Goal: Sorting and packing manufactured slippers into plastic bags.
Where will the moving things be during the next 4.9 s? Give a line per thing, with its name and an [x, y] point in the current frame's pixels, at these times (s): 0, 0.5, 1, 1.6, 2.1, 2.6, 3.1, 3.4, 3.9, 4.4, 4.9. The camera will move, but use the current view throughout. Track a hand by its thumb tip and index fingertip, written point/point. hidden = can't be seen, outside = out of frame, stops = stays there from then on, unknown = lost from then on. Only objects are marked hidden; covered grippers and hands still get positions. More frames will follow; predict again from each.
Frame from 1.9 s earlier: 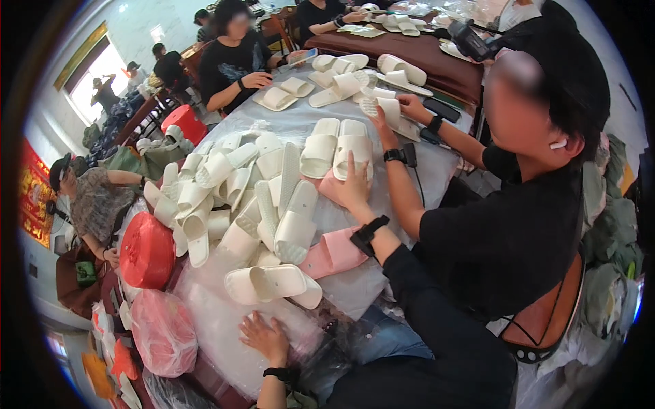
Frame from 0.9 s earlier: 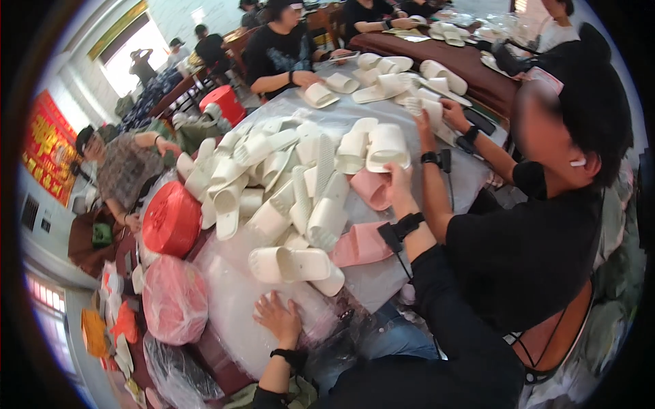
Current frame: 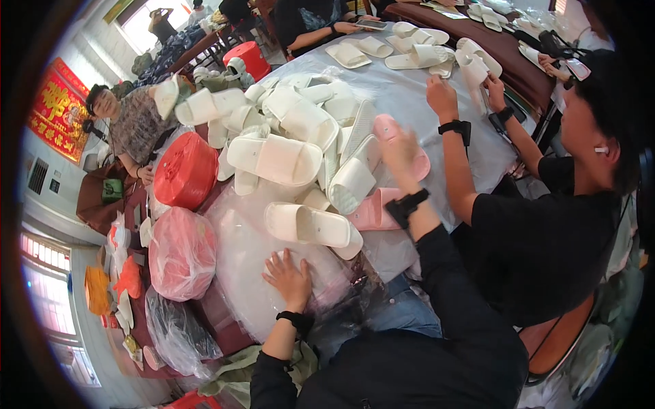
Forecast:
pink slide slipper: [401, 146] [351, 133] [363, 141] [377, 153] [361, 142] [296, 197] [299, 181] [256, 147] [217, 161] stops
pink slide slipper: [377, 210] [377, 210] [356, 205] [353, 215] [328, 163] [268, 218] [267, 259] [268, 145] stops
white slide slipper: [354, 176] [354, 176] [354, 176] [354, 176] [354, 176] [354, 176] [354, 176] [354, 176] [354, 176] [369, 151] [247, 57]
bundle of white plastic ties: hidden hidden hidden hidden hidden hidden hidden [397, 148] [408, 152] [428, 126] [401, 133]
right hand: [375, 144]/[388, 125] [355, 161]/[368, 144] [368, 192]/[372, 167] [345, 196]/[351, 162] [367, 150]/[384, 116] [307, 197]/[308, 155] [282, 233]/[263, 181] [329, 167]/[333, 141] [393, 166]/[389, 157] [406, 144]/[405, 144] [404, 142]/[400, 129]

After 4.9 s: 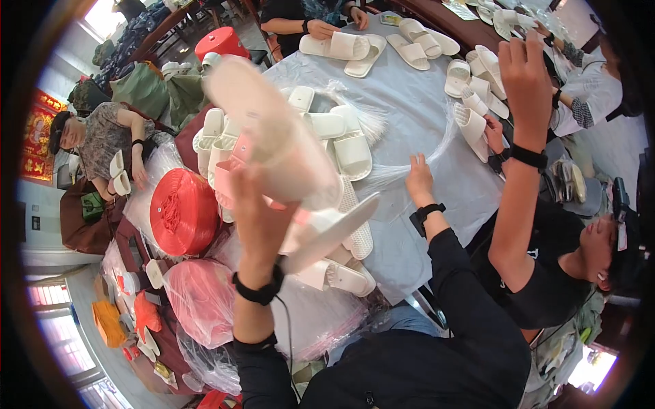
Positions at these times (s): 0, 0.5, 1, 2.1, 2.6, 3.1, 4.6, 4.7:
white slide slipper: [271, 131] [242, 167] [226, 163] stops
white slide slipper: [353, 220] [344, 209] [338, 208] [374, 237] stops
white slide slipper: [330, 274] [330, 274] [330, 274] [331, 267] [355, 302] [388, 289] [365, 323] [366, 322]
white slide slipper: hidden hidden hidden hidden [339, 311] [377, 296] [370, 344] [371, 345]
left hand: [294, 199]/[267, 161] [238, 170]/[219, 143] [303, 274]/[291, 264] [323, 321]/[312, 308] [323, 321]/[315, 308] [325, 317]/[317, 304] stops
right hand: [415, 174]/[412, 160] [344, 245]/[357, 205] [338, 233]/[347, 193] [335, 252]/[330, 232] [359, 289]/[353, 265] [370, 300]/[358, 273] [368, 325]/[360, 329] [368, 325]/[360, 330]

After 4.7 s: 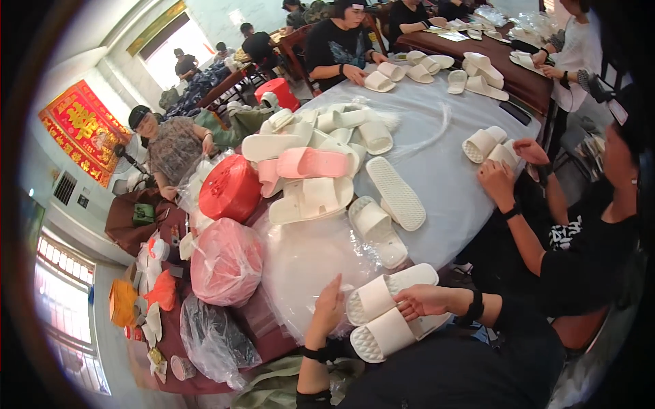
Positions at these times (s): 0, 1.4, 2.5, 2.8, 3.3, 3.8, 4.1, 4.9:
white slide slipper: [391, 292] [330, 270] [308, 291] [311, 296] [292, 324] [272, 343] [266, 365] [293, 394]
white slide slipper: [398, 329] [353, 283] [332, 266] [345, 268] [286, 286] [263, 311] [282, 394] [314, 400]
clear plastic bag: [319, 274] [331, 275] [332, 288] [346, 289] [305, 313] [291, 338] [284, 372] [305, 397]
green woven sack: [274, 387] [274, 387] [274, 387] [274, 387] [274, 387] [274, 387] [309, 404] [300, 407]
left hand: [343, 293]/[339, 275] [384, 320]/[381, 293] [342, 301]/[354, 296] [350, 296]/[355, 292] [379, 317]/[363, 307] [330, 372]/[319, 365] [317, 397]/[298, 396] outside
right hand: [393, 297]/[385, 309] [354, 274]/[337, 275] [394, 319]/[375, 306] [414, 237]/[405, 232] [376, 311]/[360, 307] [335, 329]/[317, 299] [321, 358]/[290, 326] [300, 378]/[297, 367]

